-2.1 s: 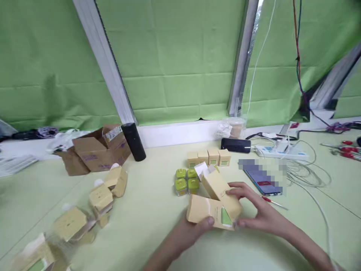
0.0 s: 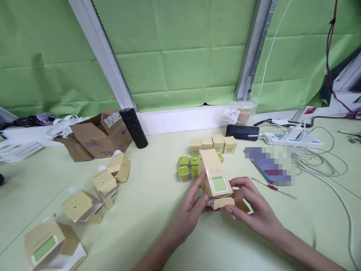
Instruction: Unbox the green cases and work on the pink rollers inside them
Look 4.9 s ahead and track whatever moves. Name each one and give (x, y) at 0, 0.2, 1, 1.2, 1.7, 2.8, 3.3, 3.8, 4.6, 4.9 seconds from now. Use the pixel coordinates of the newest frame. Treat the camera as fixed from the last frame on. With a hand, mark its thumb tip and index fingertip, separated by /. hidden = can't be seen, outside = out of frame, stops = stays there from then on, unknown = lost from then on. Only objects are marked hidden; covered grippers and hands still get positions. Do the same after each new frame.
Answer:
tan product box with green picture: (215, 181) (214, 180) (213, 179) (214, 180) (212, 186) (210, 203) (215, 200) (209, 204) stops
green-lidded clear case: (221, 158) (221, 158) (221, 158) (221, 158) (221, 158) (205, 189) (205, 196) hidden hidden hidden
left hand: (208, 193)/(205, 171) (218, 208)/(204, 169) (217, 204)/(200, 169) (217, 203)/(200, 169) (209, 194)/(197, 171) (206, 208)/(198, 190) (206, 214)/(201, 189) (210, 220)/(212, 190) (209, 215)/(202, 176) (209, 214)/(202, 176)
right hand: (227, 206)/(236, 210) (225, 206)/(234, 207) (223, 201)/(234, 200) (224, 201)/(229, 191) (222, 214)/(220, 213) (208, 172)/(209, 174) (218, 195)/(213, 200) (213, 194)/(203, 194) (204, 191)/(203, 193) (203, 192)/(203, 191)

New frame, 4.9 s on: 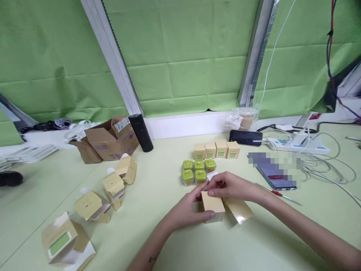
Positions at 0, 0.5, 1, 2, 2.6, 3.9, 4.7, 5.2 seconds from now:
tan product box with green picture: (213, 205) (212, 205) (183, 144) (188, 151) stops
tan product box with green picture: (236, 207) (236, 207) (236, 207) (237, 191) (219, 198) (208, 186) (215, 189) (215, 188)
left hand: (214, 216)/(207, 179) (215, 225)/(204, 177) (213, 226)/(196, 182) (217, 202)/(217, 211) (213, 201)/(213, 186) (212, 198)/(197, 168) (219, 206)/(209, 177) (221, 213)/(208, 177)
right hand: (208, 194)/(208, 194) (216, 221)/(205, 200) (183, 145)/(183, 135) (252, 179)/(229, 173) (229, 201)/(215, 190) (231, 227)/(226, 193) (224, 210)/(229, 191) (225, 210)/(227, 192)

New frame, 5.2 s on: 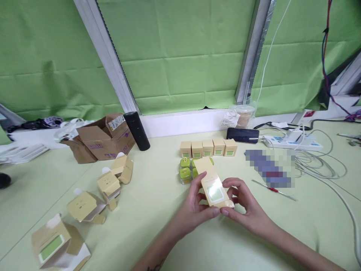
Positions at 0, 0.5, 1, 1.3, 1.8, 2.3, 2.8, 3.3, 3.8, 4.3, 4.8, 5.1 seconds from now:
tan product box with green picture: (213, 187) (215, 189) (215, 188) (215, 190) (217, 191) (219, 193) (226, 208) (223, 210) (226, 209) (225, 211) (222, 206) (222, 206)
green-lidded clear case: (208, 161) (208, 161) (208, 161) (208, 161) (208, 161) (208, 161) (208, 164) (210, 180) (217, 201) hidden hidden hidden
left hand: (219, 211)/(205, 175) (220, 214)/(207, 176) (219, 212)/(207, 180) (222, 218)/(209, 182) (220, 212)/(211, 182) (227, 219)/(210, 179) (223, 224)/(210, 197) (223, 227)/(209, 200) (224, 227)/(212, 198) (228, 230)/(225, 200) (225, 223)/(212, 189) (226, 224)/(216, 193)
right hand: (222, 208)/(225, 190) (221, 213)/(225, 185) (224, 209)/(223, 183) (226, 211)/(221, 183) (224, 208)/(223, 187) (226, 208)/(225, 187) (212, 160)/(211, 157) (216, 168)/(216, 171) (228, 198)/(227, 204) (226, 206)/(231, 204) (220, 189)/(218, 194) (219, 191)/(220, 197)

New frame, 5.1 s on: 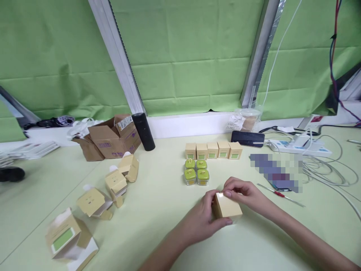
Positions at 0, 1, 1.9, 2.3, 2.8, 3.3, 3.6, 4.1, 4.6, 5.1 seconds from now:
tan product box with green picture: (227, 206) (176, 157) (180, 153) stops
tan product box with green picture: (129, 167) (129, 167) (135, 168) (199, 163) (241, 198) (239, 217) (235, 219) (221, 190) (219, 191) (218, 189)
left hand: (232, 225)/(222, 194) (176, 164)/(173, 149) (141, 167)/(137, 157) (176, 179)/(180, 150) (201, 183)/(194, 170) (194, 180)/(222, 199) (224, 220)/(225, 204) (208, 194)/(202, 177) (218, 209)/(210, 181) (223, 215)/(209, 180)
right hand: (225, 192)/(225, 198) (225, 185)/(220, 187) (223, 189)/(218, 191) (229, 187)/(219, 194) (237, 196)/(225, 180) (244, 221)/(229, 205) (239, 196)/(229, 183) (229, 220)/(228, 192) (227, 237)/(228, 194) (236, 226)/(227, 206)

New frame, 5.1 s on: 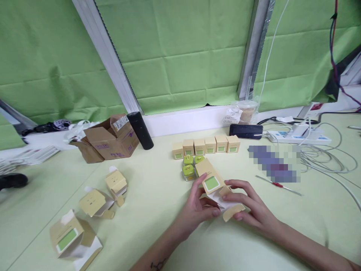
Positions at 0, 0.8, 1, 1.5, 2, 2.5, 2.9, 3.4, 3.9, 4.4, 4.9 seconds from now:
tan product box with green picture: (213, 184) (213, 183) (213, 184) (216, 187) (215, 197) (229, 214) (229, 213) (229, 212) (228, 216) (226, 208) (224, 210)
green-lidded clear case: (201, 172) (201, 172) (201, 172) (201, 172) (201, 172) (204, 175) (220, 195) (222, 203) (230, 210) hidden hidden
left hand: (219, 209)/(207, 176) (213, 195)/(209, 178) (213, 196)/(209, 180) (221, 209)/(214, 188) (219, 215)/(205, 180) (219, 231)/(214, 200) (222, 231)/(213, 199) (221, 231)/(222, 192) (222, 232)/(225, 191) (226, 234)/(220, 188) (226, 235)/(214, 184)
right hand: (233, 219)/(224, 200) (232, 203)/(231, 194) (230, 203)/(228, 197) (229, 201)/(230, 191) (234, 183)/(226, 179) (204, 169)/(207, 172) (228, 188)/(231, 193) (233, 201)/(237, 211) (237, 224)/(230, 194) (230, 207)/(223, 194) (224, 194)/(217, 198)

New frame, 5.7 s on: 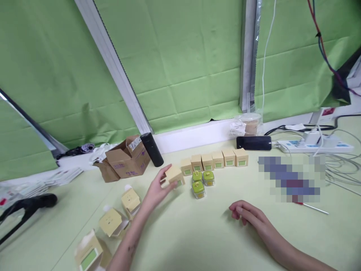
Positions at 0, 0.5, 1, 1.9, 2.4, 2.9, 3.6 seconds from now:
tan product box with green picture: (112, 223) (112, 223) (112, 223) (169, 206) stops
tan product box with green picture: (92, 254) (92, 254) (92, 254) (92, 254) (133, 237) (220, 200) (216, 199)
left hand: (176, 181)/(171, 166) (175, 170)/(168, 162) (117, 204)/(119, 194) (162, 181)/(161, 175) (139, 225)/(118, 208) (224, 206)/(211, 178) (212, 197)/(198, 179)
right hand: (236, 206)/(231, 214) (237, 204)/(229, 214) (239, 204)/(232, 218) (235, 206)/(230, 218) (230, 204)/(224, 204) (216, 185)/(210, 175) (242, 248)/(231, 197)

